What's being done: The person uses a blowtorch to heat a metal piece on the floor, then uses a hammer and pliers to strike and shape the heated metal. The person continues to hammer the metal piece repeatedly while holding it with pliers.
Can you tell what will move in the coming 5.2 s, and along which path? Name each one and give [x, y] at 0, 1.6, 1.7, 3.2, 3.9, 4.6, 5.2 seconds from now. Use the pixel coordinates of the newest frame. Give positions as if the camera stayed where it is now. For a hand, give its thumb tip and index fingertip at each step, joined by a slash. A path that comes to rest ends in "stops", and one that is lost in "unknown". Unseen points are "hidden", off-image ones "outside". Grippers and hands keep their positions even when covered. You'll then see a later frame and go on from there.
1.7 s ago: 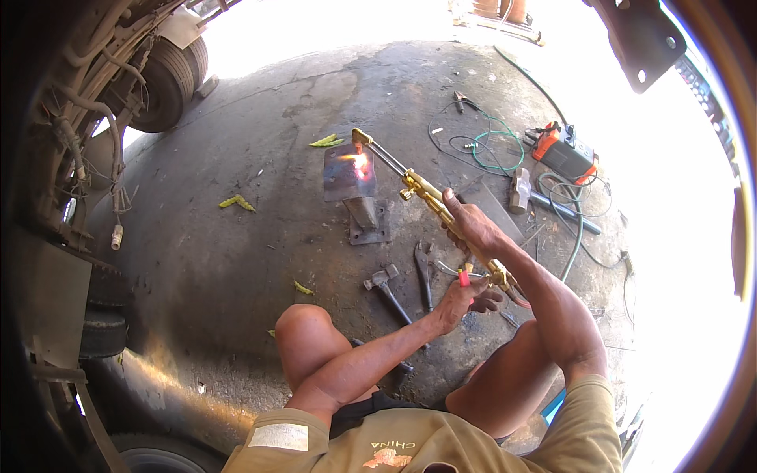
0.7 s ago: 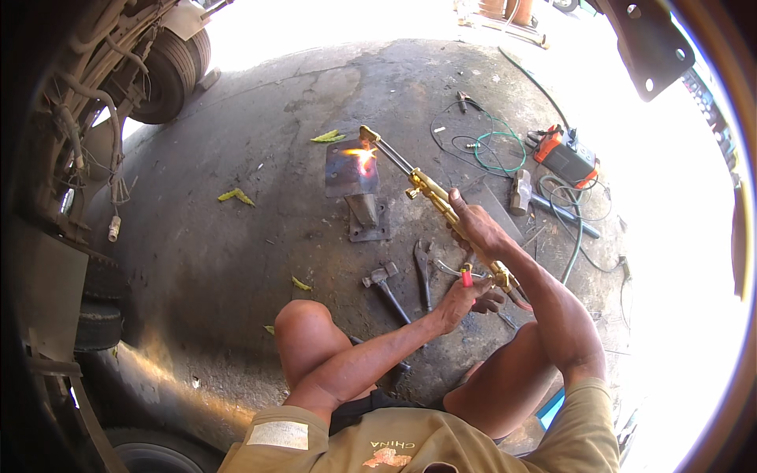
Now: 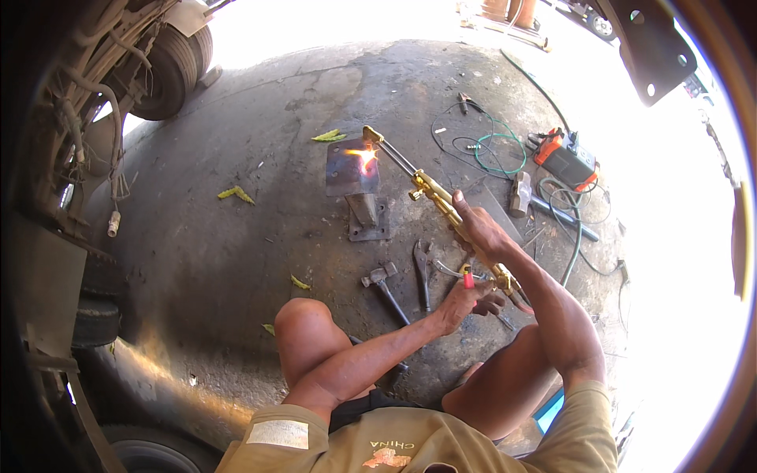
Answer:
brass cutting torch: [444, 201] [437, 204] [436, 204] [442, 212] [447, 214] stops
pink lighter: [468, 280] [465, 280] [464, 279] [473, 280] [481, 283] [485, 287] [486, 288]
left hand: [490, 281]/[499, 288] [485, 279]/[496, 287] [483, 278]/[494, 286] [493, 278]/[506, 288] [501, 283]/[513, 296] [505, 288]/[515, 303] [507, 289]/[517, 304]
right hand: [457, 191]/[458, 235] [452, 193]/[454, 238] [452, 192]/[456, 238] [458, 197]/[459, 242] [466, 202]/[464, 248] [467, 206]/[471, 251] [469, 207]/[472, 251]

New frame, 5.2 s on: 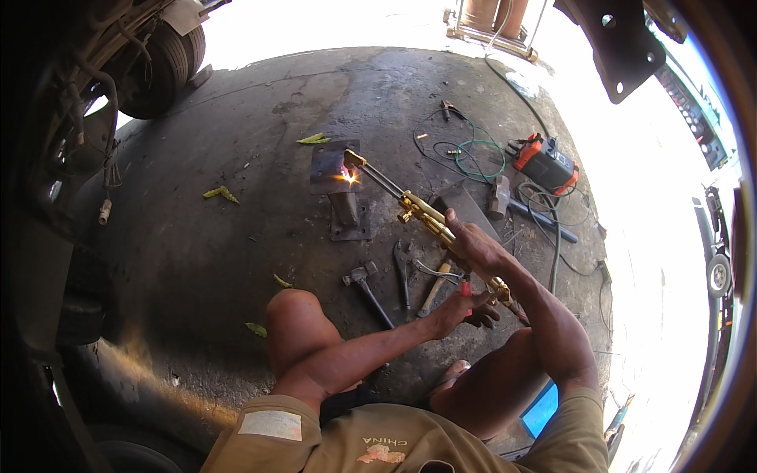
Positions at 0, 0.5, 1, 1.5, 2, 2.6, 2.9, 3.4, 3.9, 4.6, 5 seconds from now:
brass cutting torch: [432, 220] [430, 221] [427, 219] [438, 219] [426, 216] [431, 215] [426, 213] stops
pink lighter: [466, 289] [466, 289] [465, 288] [469, 289] [462, 284] [464, 286] [460, 284] [455, 281] [449, 278] stops
left hand: [486, 289]/[497, 304] [487, 290]/[498, 304] [486, 289]/[498, 303] [490, 290]/[501, 303] [483, 287]/[495, 299] [486, 288]/[497, 302] [482, 285]/[494, 297] [477, 281]/[489, 291] [469, 276]/[481, 284] [471, 276]/[482, 290] [466, 277]/[478, 289]
right hand: [449, 209]/[452, 252] [450, 210]/[451, 254] [446, 208]/[451, 253] [455, 207]/[458, 254] [445, 205]/[448, 251] [450, 205]/[449, 250] [444, 202]/[445, 247] [442, 197]/[441, 241] [438, 191]/[438, 234] [439, 198]/[439, 242] [438, 195]/[438, 243]

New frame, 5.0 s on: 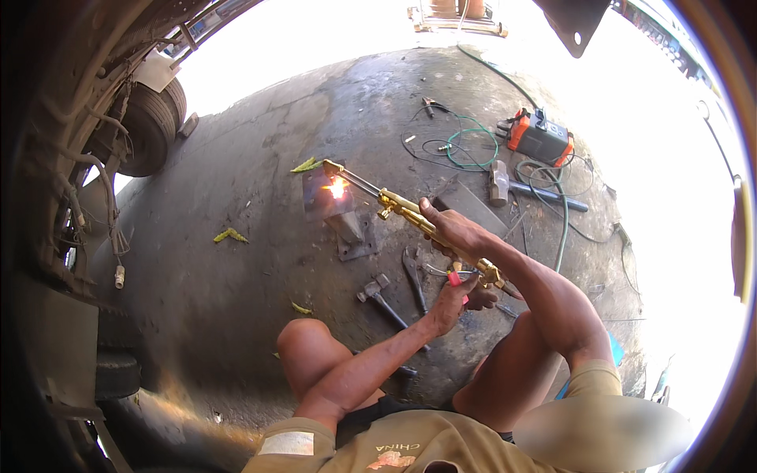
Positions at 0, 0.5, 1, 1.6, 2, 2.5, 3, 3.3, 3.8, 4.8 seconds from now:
pink lighter: [455, 279] [450, 281] [446, 279] [441, 278] [441, 277] [449, 277] [459, 281] [462, 282] [454, 278] [439, 275]
left hand: [472, 273]/[487, 282] [468, 274]/[485, 287] [462, 272]/[480, 283] [455, 268]/[474, 280] [456, 267]/[474, 279] [464, 270]/[482, 279] [476, 274]/[492, 288] [481, 275]/[497, 292] [472, 273]/[490, 285] [457, 267]/[476, 277]

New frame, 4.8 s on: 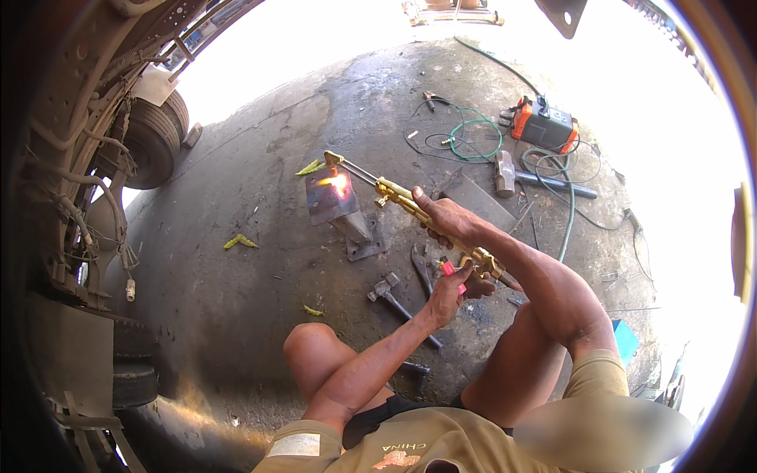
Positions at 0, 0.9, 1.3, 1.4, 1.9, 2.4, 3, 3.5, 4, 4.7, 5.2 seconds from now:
brass cutting torch: [410, 205] [411, 209] [420, 212] [421, 213] [425, 216] [427, 219] [430, 218] [432, 218] [423, 220] [434, 216] [430, 219]
pink lighter: [448, 270] [452, 270] [466, 271] [468, 273] [470, 285] [477, 285] stops
left hand: [465, 261]/[486, 270] [470, 262]/[489, 269] [483, 264]/[501, 278] [485, 265]/[503, 279] [483, 269]/[513, 283] [495, 275]/[515, 285] stops
right hand: [416, 190]/[432, 233] [417, 192]/[434, 237] [428, 197]/[446, 243] [430, 197]/[450, 245] [435, 199]/[453, 247] [437, 206]/[456, 249] [441, 204]/[460, 249] [442, 205]/[463, 249] [434, 207]/[455, 249] [444, 202]/[466, 247] [439, 205]/[457, 247]

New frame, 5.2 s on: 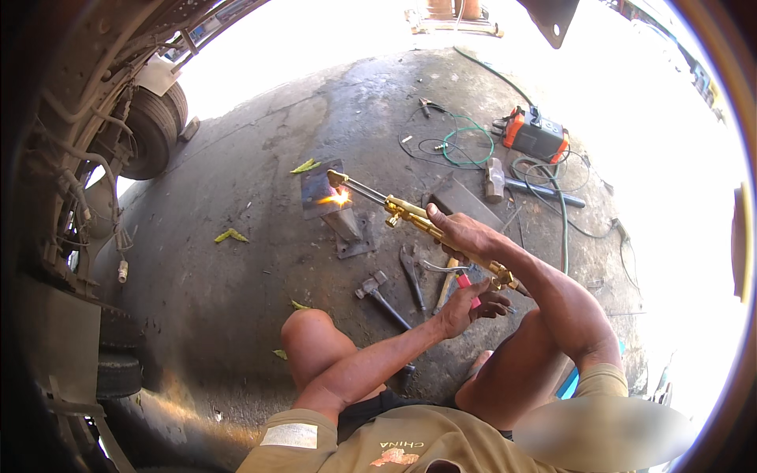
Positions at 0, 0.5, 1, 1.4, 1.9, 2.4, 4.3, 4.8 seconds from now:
brass cutting torch: [420, 219] [416, 209] [400, 211] [415, 203] [470, 174] [515, 235] [545, 266] [541, 268]
pink lighter: [466, 284] [453, 278] [441, 277] [442, 277] [471, 277] [501, 225] [456, 334] [456, 334]
left hand: [484, 278]/[505, 284] [469, 269]/[488, 279] [454, 266]/[474, 282] [455, 266]/[474, 280] [489, 269]/[491, 265] [499, 223]/[487, 211] [409, 312]/[396, 313] [426, 293]/[420, 292]
right hand: [430, 205]/[445, 247] [421, 195]/[436, 239] [404, 195]/[423, 239] [420, 182]/[426, 228] [489, 152]/[467, 196] [539, 235]/[508, 264] [550, 290]/[556, 285] [456, 281]/[454, 263]

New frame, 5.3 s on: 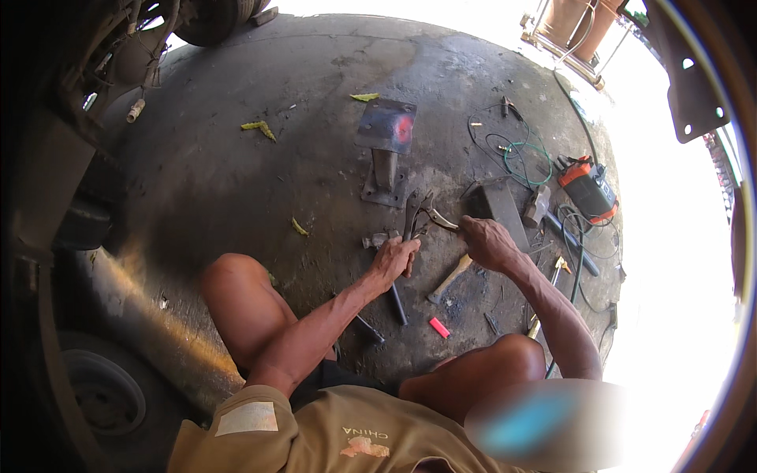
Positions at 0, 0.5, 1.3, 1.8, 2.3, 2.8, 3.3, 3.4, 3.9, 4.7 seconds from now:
steel bracket with end plates: [384, 157] [384, 157] [384, 157] [393, 145] [346, 153] stops
dark steel pliers: [410, 222] [356, 179] [373, 191] [398, 190] [318, 179] [319, 177] [371, 181] [395, 163] [400, 146] [394, 151]
silver locking pliers: [447, 223] [359, 170] [377, 176] [393, 159] [306, 185] [300, 178] [355, 180] [379, 159] [390, 149] [377, 154]
left hand: [417, 237]/[409, 254] [379, 179]/[374, 207] [381, 183]/[379, 192] [387, 167]/[387, 175] [303, 187]/[321, 183] [296, 183]/[324, 186] [350, 190]/[382, 192] [376, 172]/[407, 177] [394, 165]/[405, 168] [387, 182]/[369, 179]
right hand: [465, 236]/[465, 234] [397, 193]/[396, 185] [376, 184]/[387, 204] [386, 162]/[369, 189] [290, 204]/[328, 196] [320, 199]/[335, 200] [384, 197]/[386, 208] [408, 183]/[408, 194] [407, 168]/[415, 169] [380, 187]/[371, 181]

